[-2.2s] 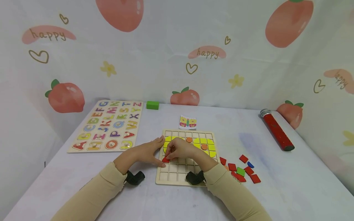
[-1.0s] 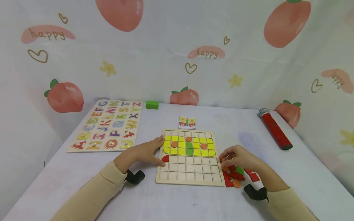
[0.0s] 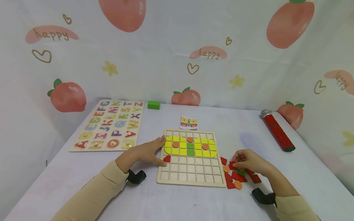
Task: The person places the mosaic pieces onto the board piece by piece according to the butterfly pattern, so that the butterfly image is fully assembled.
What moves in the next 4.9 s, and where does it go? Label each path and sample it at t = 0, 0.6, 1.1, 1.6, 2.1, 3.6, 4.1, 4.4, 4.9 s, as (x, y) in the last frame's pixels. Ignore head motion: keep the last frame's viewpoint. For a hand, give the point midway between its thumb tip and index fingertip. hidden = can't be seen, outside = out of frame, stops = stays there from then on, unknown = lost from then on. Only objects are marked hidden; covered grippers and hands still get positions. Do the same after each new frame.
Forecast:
red square tile: (233, 165) (212, 156) (186, 156) (175, 158) stops
right hand: (231, 166) (211, 156) (185, 156) (175, 158) (174, 158) (225, 164) (240, 173) (246, 174) (253, 174)

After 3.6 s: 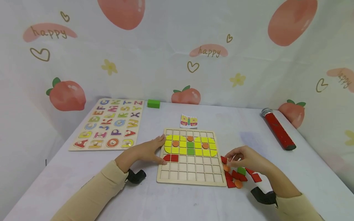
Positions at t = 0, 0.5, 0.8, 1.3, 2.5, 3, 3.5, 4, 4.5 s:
red square tile: (250, 171) (250, 171) (250, 171) (250, 170) (249, 169) (222, 158) (196, 153) (183, 158) (183, 158)
right hand: (225, 163) (240, 173) (246, 174) (253, 173) (247, 167) (219, 157) (195, 153) (182, 157) (183, 158)

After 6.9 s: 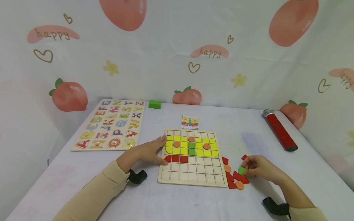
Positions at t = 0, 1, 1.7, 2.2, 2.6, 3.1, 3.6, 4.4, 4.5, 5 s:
green square tile: (242, 171) (207, 155) (192, 159) stops
red square tile: (244, 157) (244, 157) (244, 157) (244, 157) (244, 157) (244, 157) (246, 158) (241, 156) (237, 155) (216, 154)
right hand: (241, 172) (206, 154) (192, 159) (191, 159) (202, 156) (229, 153) (244, 159) (240, 157) (236, 156) (215, 154)

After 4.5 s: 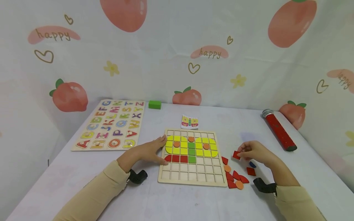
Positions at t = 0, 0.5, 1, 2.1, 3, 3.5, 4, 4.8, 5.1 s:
red square tile: (237, 155) (215, 154) (202, 158) stops
red square tile: (251, 171) (251, 171) (251, 171) (251, 171) (251, 171) (251, 171) (251, 171) (229, 160) (218, 158)
right hand: (236, 156) (215, 154) (201, 157) (201, 159) (241, 164) (249, 171) (249, 173) (226, 159) (215, 157)

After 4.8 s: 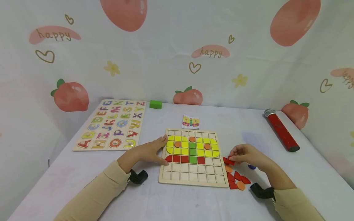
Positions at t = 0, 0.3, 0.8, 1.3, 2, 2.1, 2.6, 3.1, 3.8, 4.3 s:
red square tile: (231, 161) (219, 158) (209, 160) stops
red quarter-circle tile: (226, 161) (226, 161) (226, 161) (226, 161) (226, 161) (226, 161) (226, 161) (227, 156) (221, 154) (219, 157)
right hand: (228, 159) (216, 157) (208, 159) (208, 160) (212, 158) (215, 157) (223, 161) (224, 158) (218, 155) (217, 159)

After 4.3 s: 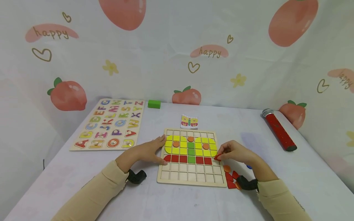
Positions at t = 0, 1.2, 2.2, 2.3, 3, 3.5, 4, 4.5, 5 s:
red quarter-circle tile: (235, 175) (235, 175) (235, 175) (235, 175) (235, 175) (235, 174) (231, 168) (213, 162) (214, 168)
right hand: (216, 158) (215, 161) (225, 166) (228, 169) (232, 176) (232, 175) (228, 167) (211, 161) (215, 167)

